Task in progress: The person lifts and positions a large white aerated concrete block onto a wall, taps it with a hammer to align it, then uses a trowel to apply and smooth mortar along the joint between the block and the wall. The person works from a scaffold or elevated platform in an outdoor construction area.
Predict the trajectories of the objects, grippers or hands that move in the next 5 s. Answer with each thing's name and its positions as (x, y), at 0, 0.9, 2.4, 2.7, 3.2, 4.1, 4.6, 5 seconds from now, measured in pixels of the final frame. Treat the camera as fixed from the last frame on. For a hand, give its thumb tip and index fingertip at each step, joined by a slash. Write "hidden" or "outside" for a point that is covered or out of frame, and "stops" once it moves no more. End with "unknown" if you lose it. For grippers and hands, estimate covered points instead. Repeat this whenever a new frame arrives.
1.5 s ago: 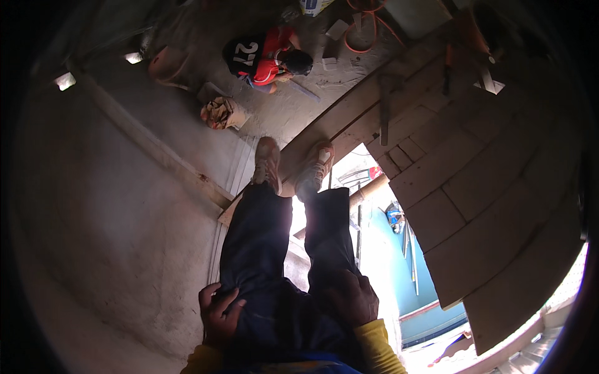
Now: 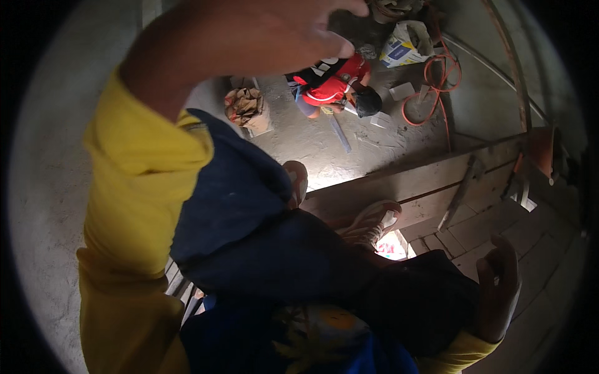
white aerated concrete block: (353, 108) (353, 108) (353, 108) (353, 108) (353, 108) (353, 108) (353, 108) (398, 131)
left hand: (357, 44)/(350, 12) (340, 48)/(310, 43) (350, 60)/(375, 25) (346, 78)/(371, 41) (345, 81)/(356, 39) (344, 86)/(357, 42) (357, 115)/(382, 64) (360, 103)/(377, 60)
right hand: (485, 268)/(493, 244) (478, 271)/(493, 250) (486, 258)/(493, 233) (434, 181)/(435, 172) (412, 174)/(414, 168) (402, 169)/(418, 153) (392, 149)/(418, 116) (423, 163)/(439, 151)

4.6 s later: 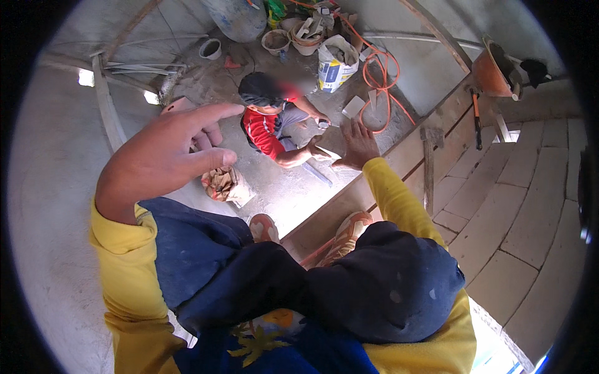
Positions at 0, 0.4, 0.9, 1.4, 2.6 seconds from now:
white aerated concrete block: (326, 151) (354, 145) (494, 192) hidden hidden
left hand: (222, 159)/(232, 110) (224, 149)/(232, 109) (242, 140)/(256, 101) (238, 128)/(253, 94) (242, 125)/(258, 93)
right hand: (338, 165)/(346, 122) (367, 161)/(380, 141) (500, 268)/(514, 221) unknown

